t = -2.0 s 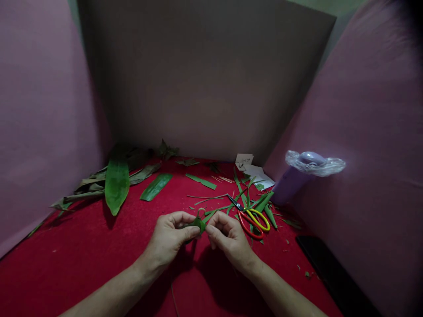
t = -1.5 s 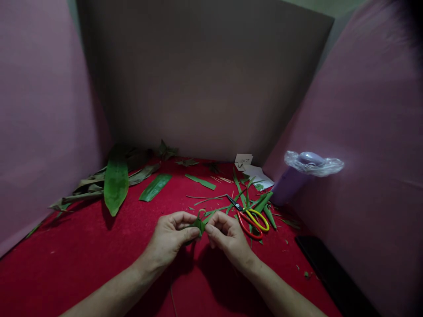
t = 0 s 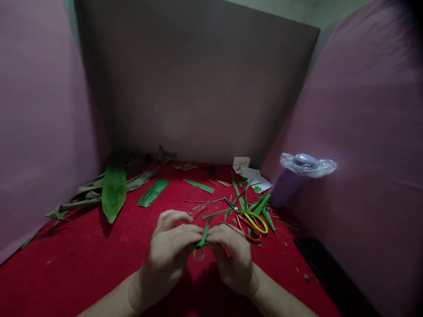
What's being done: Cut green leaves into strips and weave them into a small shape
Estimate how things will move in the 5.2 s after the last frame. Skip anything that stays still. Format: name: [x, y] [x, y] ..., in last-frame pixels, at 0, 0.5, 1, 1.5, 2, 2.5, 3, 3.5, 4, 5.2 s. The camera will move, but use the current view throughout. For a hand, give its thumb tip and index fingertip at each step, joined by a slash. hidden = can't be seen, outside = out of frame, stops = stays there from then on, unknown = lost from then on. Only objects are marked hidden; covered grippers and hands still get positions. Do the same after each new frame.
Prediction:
woven green leaf shape: [202, 241] [200, 231] [200, 232] [199, 232] [198, 230] [197, 227] [197, 227] [197, 230] [199, 228] [199, 227]
left hand: [193, 241]/[205, 241] [198, 224]/[201, 244] [204, 235]/[198, 245] [204, 233]/[195, 245] [207, 239]/[198, 223] [202, 236]/[198, 221] [204, 235]/[198, 221] [202, 237]/[196, 224] [204, 237]/[199, 222] [200, 235]/[198, 223]
right hand: [214, 245]/[207, 246] [208, 227]/[211, 234] [206, 233]/[209, 239] [206, 233]/[210, 239] [205, 232]/[208, 238] [205, 233]/[208, 239] [205, 232]/[208, 238] [204, 234]/[208, 240] [205, 232]/[208, 238] [207, 229]/[209, 234]

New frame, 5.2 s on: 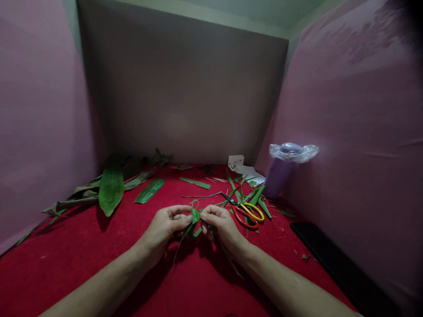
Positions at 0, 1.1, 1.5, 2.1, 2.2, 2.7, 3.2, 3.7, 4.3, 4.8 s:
woven green leaf shape: [195, 217] [193, 215] [189, 209] [184, 209] [182, 210] [177, 208] stops
flat green leaf strip: [196, 182] [196, 182] [196, 182] [196, 182] [196, 182] [196, 182] [198, 184] [202, 182] [198, 191] [198, 201]
left hand: [194, 218]/[193, 210] [193, 217]/[188, 210] [189, 213]/[184, 205] [185, 209]/[182, 208] [185, 210]/[180, 210] [186, 180]/[186, 180] [196, 177]/[196, 174] [193, 179]/[195, 179] [175, 174]/[170, 168] [203, 200]/[198, 212]
right hand: [202, 214]/[204, 220] [201, 213]/[205, 219] [208, 201]/[202, 211] [210, 206]/[205, 208] [210, 205]/[205, 207] [211, 205]/[206, 207] [207, 210]/[201, 209] [229, 188]/[224, 189] [212, 192]/[216, 205] [208, 202]/[207, 216]

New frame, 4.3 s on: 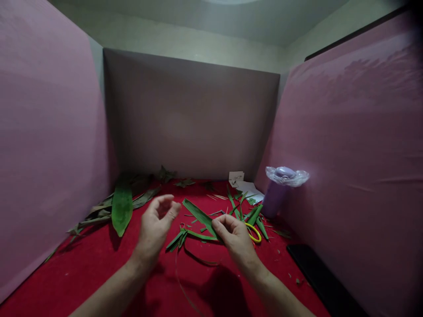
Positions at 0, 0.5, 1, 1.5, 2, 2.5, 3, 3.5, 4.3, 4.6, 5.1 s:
flat green leaf strip: [200, 217] [200, 226] [199, 235] [195, 239] [174, 212] [173, 210] [180, 215] [182, 217] stops
scissors with red and yellow handles: [251, 232] [251, 232] [241, 229] [252, 224] [231, 228] [218, 251] [216, 256] stops
left hand: [182, 205]/[177, 197] [205, 227]/[201, 238] [199, 230]/[193, 239] [196, 232]/[189, 242] [177, 210]/[171, 218] [175, 209]/[172, 216] [181, 214]/[178, 219] [182, 215]/[180, 222] [183, 216]/[182, 223] stops
right hand: [212, 221]/[216, 232] [209, 229]/[208, 241] [252, 239]/[245, 235] [249, 231]/[244, 214] [219, 227]/[221, 221] [212, 263]/[211, 245] [209, 273]/[211, 253] [209, 271]/[211, 258] [208, 273]/[212, 258] [211, 271]/[211, 257] [217, 277]/[211, 261]

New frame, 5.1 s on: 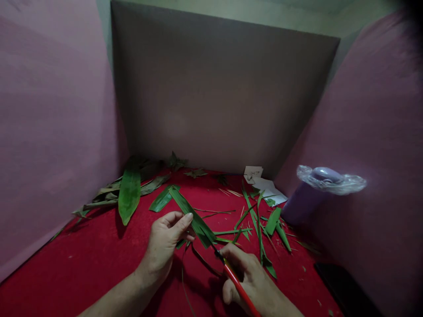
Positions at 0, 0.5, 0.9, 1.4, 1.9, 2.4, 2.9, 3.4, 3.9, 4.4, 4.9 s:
flat green leaf strip: [193, 217] [195, 220] [197, 224] [199, 223] [200, 226] [200, 228] [201, 229] [201, 230] [204, 237] [203, 239] [207, 243]
left hand: [192, 215]/[191, 225] [197, 218]/[194, 228] [197, 219]/[195, 230] [197, 220]/[197, 230] [198, 223]/[196, 233] [200, 224]/[197, 235] [200, 224]/[197, 236] [201, 225]/[198, 237] [204, 230]/[202, 243] [201, 224]/[196, 235] [206, 228]/[200, 240]
right hand: [230, 292]/[223, 272] [224, 292]/[226, 281] [218, 291]/[222, 277] [213, 284]/[221, 277] [214, 290]/[218, 278] [212, 285]/[217, 277] [210, 292]/[216, 269] [208, 290]/[218, 271] [211, 289]/[215, 278] [208, 294]/[217, 280] [212, 293]/[215, 281]

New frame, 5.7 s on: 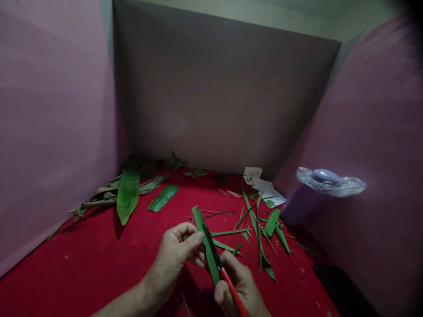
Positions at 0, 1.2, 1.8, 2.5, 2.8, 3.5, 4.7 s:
flat green leaf strip: [208, 247] [209, 261] [211, 266] [212, 269] [214, 274] [206, 256] [211, 244]
scissors with red and yellow handles: hidden [225, 278] [226, 277] [228, 276] [239, 263] [259, 235] [259, 235]
left hand: [206, 231]/[202, 242] [209, 236]/[203, 247] [211, 239]/[205, 251] [214, 243]/[206, 254] [217, 247]/[208, 258] [203, 228]/[199, 240] [198, 218]/[199, 223]

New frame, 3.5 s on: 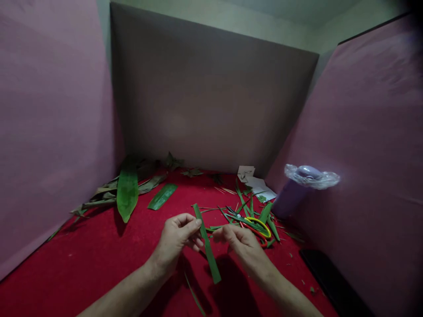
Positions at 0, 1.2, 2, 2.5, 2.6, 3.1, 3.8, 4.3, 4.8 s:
woven green leaf shape: [193, 222] [193, 222] [193, 225] [204, 226] [206, 227] [207, 234] [210, 235] [206, 227] [207, 227]
flat green leaf strip: [207, 243] [210, 234] [213, 229] [221, 223] [220, 224] [217, 224] [223, 221] [224, 220] [242, 218]
left hand: [203, 220]/[200, 231] [198, 211]/[199, 216] [191, 225]/[189, 227] [206, 231]/[202, 221] [207, 234]/[205, 226] [208, 239]/[208, 231] [210, 238]/[210, 234] [205, 231]/[202, 222] [208, 233]/[206, 225]
right hand: [223, 225]/[215, 240] [208, 227]/[211, 236] [213, 227]/[214, 235] [221, 219]/[220, 228] [220, 220]/[221, 229] [218, 224]/[217, 232] [224, 223]/[221, 226] [225, 218]/[220, 220] [214, 230]/[216, 237]

